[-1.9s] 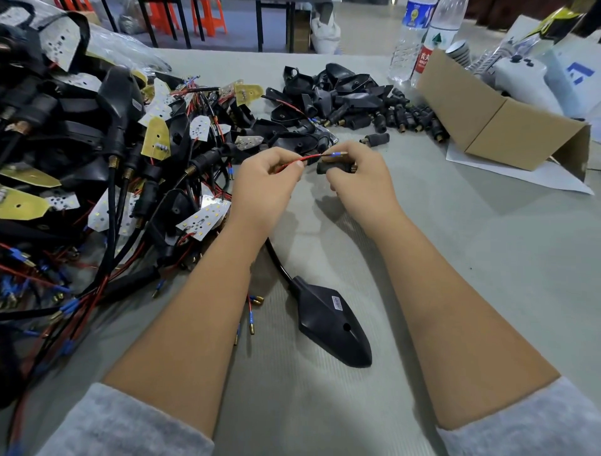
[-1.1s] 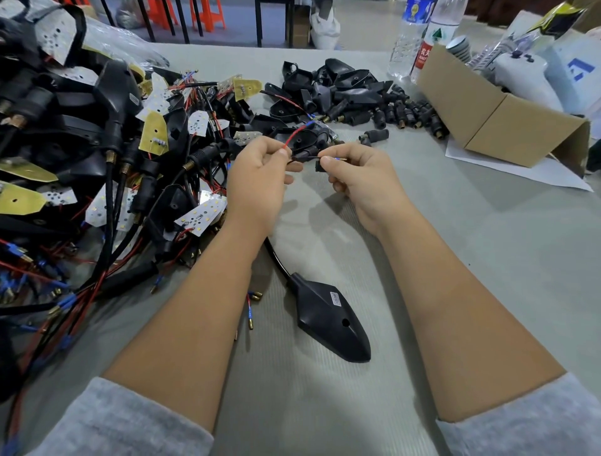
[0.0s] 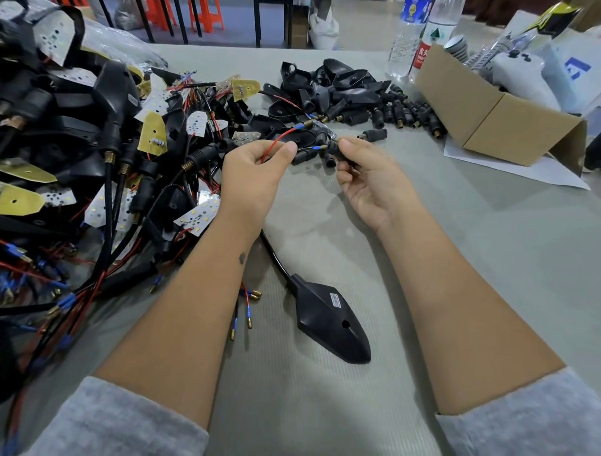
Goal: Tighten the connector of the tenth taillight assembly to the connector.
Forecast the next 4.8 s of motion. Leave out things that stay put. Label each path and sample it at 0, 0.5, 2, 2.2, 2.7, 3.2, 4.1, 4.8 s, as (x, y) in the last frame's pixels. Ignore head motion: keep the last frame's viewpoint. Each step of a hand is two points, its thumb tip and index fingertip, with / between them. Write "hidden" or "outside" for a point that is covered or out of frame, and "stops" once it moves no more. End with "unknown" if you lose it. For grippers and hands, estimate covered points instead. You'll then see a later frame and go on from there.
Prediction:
black connector stalk with brass thread: (342, 152) (343, 153) (320, 159) (320, 160) (342, 155) (347, 153) (322, 152) (321, 153)
left hand: (297, 143)/(298, 158) (302, 154)/(301, 164) (298, 155)/(305, 144) (287, 141)/(300, 139) (289, 151)/(298, 157) (295, 155)/(303, 160) (292, 152)/(297, 151) (303, 160)/(307, 162)
right hand: (335, 148)/(339, 144) (340, 159)/(344, 138) (339, 138)/(312, 144) (340, 139)/(315, 147) (366, 141)/(339, 143) (369, 139)/(346, 141) (326, 153)/(327, 139) (319, 147)/(322, 141)

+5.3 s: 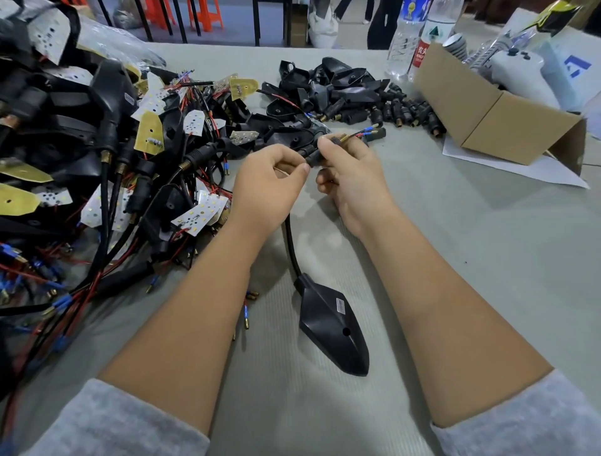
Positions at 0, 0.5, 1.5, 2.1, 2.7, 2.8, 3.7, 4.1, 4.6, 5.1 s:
black taillight housing with wired LED board: (333, 324) (332, 323) (333, 321) (332, 322) (332, 324) (332, 324) (317, 310) (324, 306) (324, 304) (327, 296)
black connector stalk with brass thread: (321, 153) (338, 148) (334, 158) (336, 154) (340, 154) (341, 155) (336, 153) (341, 152) (332, 158) (332, 161)
left hand: (305, 164)/(309, 166) (316, 165)/(322, 174) (316, 171)/(318, 168) (320, 172)/(309, 150) (325, 179)/(314, 158) (325, 179)/(314, 160) (314, 167)/(317, 168) (309, 168)/(312, 155) (312, 164)/(308, 150) (326, 180)/(332, 199)
right hand: (318, 143)/(321, 145) (343, 131)/(340, 143) (331, 141)/(333, 150) (329, 132)/(332, 146) (324, 136)/(328, 146) (326, 134)/(328, 145) (321, 136)/(328, 157) (333, 132)/(332, 148) (321, 137)/(327, 156) (319, 143)/(326, 159)

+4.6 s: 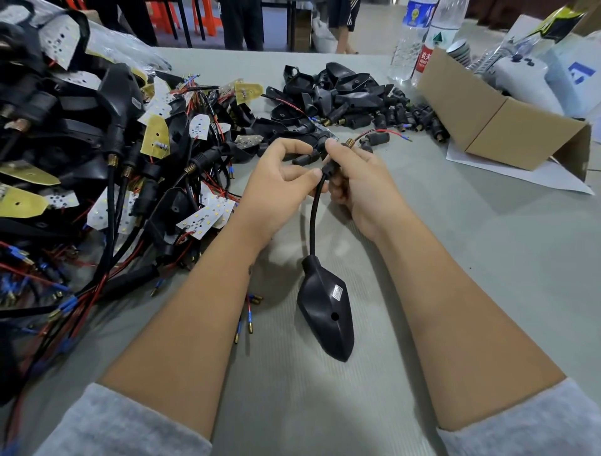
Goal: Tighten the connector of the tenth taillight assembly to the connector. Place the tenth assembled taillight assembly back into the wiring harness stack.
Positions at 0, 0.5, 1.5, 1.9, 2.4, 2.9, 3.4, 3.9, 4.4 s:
black taillight housing with wired LED board: (326, 309) (329, 301) (310, 243) (320, 226) (302, 183) (286, 169) (279, 166) (274, 147) (250, 135)
black connector stalk with brass thread: (335, 163) (335, 166) (352, 158) (347, 159) (365, 151) (356, 153) (338, 152) (337, 147) (316, 143)
left hand: (315, 169)/(312, 155) (329, 185)/(335, 204) (331, 189)/(337, 212) (326, 172)/(344, 192) (306, 160)/(322, 159) (285, 147)/(286, 144) (277, 142)/(279, 145) (264, 140)/(270, 145) (260, 133)/(275, 146)
right hand: (325, 142)/(330, 161) (323, 148)/(330, 164) (345, 135)/(346, 157) (339, 139)/(332, 156) (380, 134)/(364, 142) (378, 141)/(382, 144) (381, 141)/(377, 150) (384, 145)/(375, 148) (370, 142)/(360, 144)

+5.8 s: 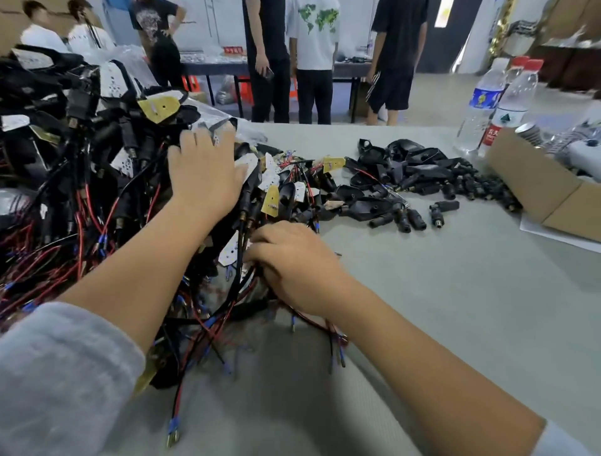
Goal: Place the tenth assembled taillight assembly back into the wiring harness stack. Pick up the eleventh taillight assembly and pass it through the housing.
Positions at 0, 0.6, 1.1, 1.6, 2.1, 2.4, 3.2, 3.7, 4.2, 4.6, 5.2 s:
yellow and white LED board with black cable: hidden hidden (318, 269) (327, 262) (351, 244) (364, 234) (496, 223) (505, 217) (488, 233) (537, 257) (543, 249)
left hand: (240, 162)/(222, 130) (374, 207)/(385, 206) (280, 174)/(315, 177) (282, 177)/(316, 185) (334, 179)/(360, 178) (343, 203)/(364, 196) (343, 219)/(319, 202) (386, 240)/(403, 225) (391, 228)/(395, 226) (397, 233)/(399, 240) (386, 236)/(374, 222)
right hand: (271, 262)/(250, 253) (348, 264)/(342, 265) (305, 277)/(293, 250) (343, 255)/(334, 258) (315, 257)/(312, 249) (358, 236)/(357, 242) (493, 222)/(496, 225) (494, 208)/(498, 215) (418, 213)/(403, 216) (455, 200)/(436, 205) (427, 216)/(412, 226)

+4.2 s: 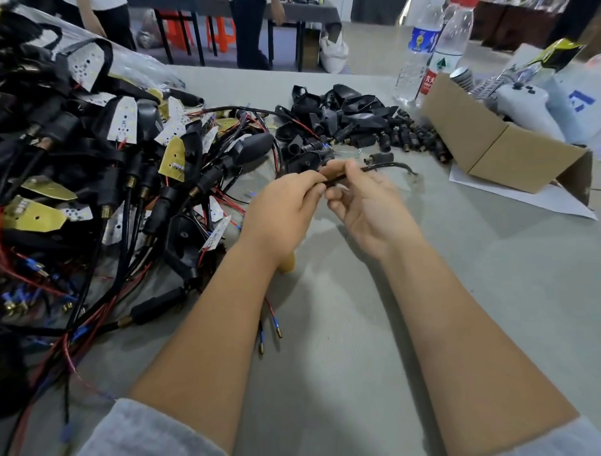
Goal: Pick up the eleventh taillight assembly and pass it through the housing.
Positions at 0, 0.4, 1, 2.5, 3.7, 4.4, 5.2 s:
yellow and white LED board with black cable: (416, 182) (462, 206) (467, 197) (477, 206) (485, 233) (477, 223) (494, 231)
empty black taillight housing: (302, 164) (302, 164) (302, 164) (315, 178) (336, 131) (334, 149) (328, 158)
left hand: (317, 182)/(323, 180) (323, 188)/(327, 196) (314, 193)/(303, 178) (307, 190)/(308, 182) (302, 160)/(298, 149) (303, 165)/(296, 155) (306, 174)/(296, 170)
right hand: (345, 163)/(328, 168) (384, 147)/(364, 154) (355, 168)/(340, 179) (350, 185)/(348, 169) (326, 188)/(326, 187) (313, 185)/(305, 187) (326, 183)/(326, 184)

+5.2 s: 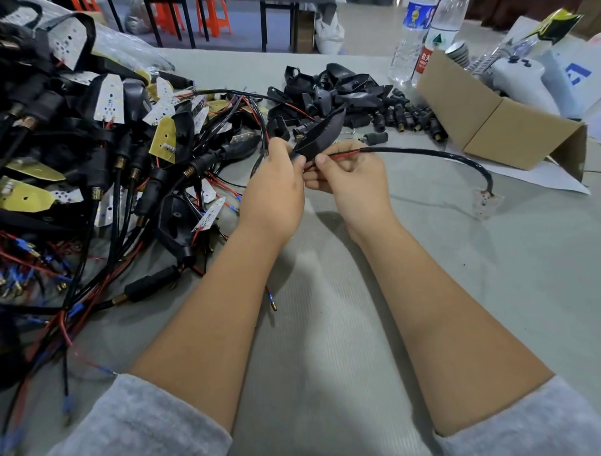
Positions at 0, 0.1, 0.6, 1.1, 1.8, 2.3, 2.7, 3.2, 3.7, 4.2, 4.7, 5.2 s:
yellow and white LED board with black cable: (486, 204) (485, 210) (486, 226) (492, 232) (497, 219) (474, 214) (461, 208) (445, 209) (431, 202) (371, 155) (354, 152) (358, 148)
empty black taillight housing: (320, 134) (321, 134) (314, 127) (318, 158) (322, 156) (314, 152) (320, 158) (322, 156) (317, 149) (301, 134) (286, 135) (301, 140)
left hand: (298, 152)/(289, 149) (297, 151)/(288, 147) (291, 147)/(286, 147) (311, 180)/(304, 162) (311, 159)/(304, 144) (277, 135)/(301, 130) (296, 147)/(310, 137) (290, 135)/(305, 129) (280, 137)/(289, 136) (253, 135)/(272, 133) (242, 138)/(258, 129) (260, 141)/(272, 131)
right hand: (319, 162)/(319, 162) (315, 164)/(323, 159) (313, 160)/(319, 156) (335, 152)/(339, 149) (338, 137)/(321, 155) (328, 142)/(331, 152) (325, 154)/(323, 157) (328, 148)/(329, 158) (333, 142)/(337, 152) (328, 146)/(335, 139) (346, 157)/(339, 137) (349, 147)/(346, 138)

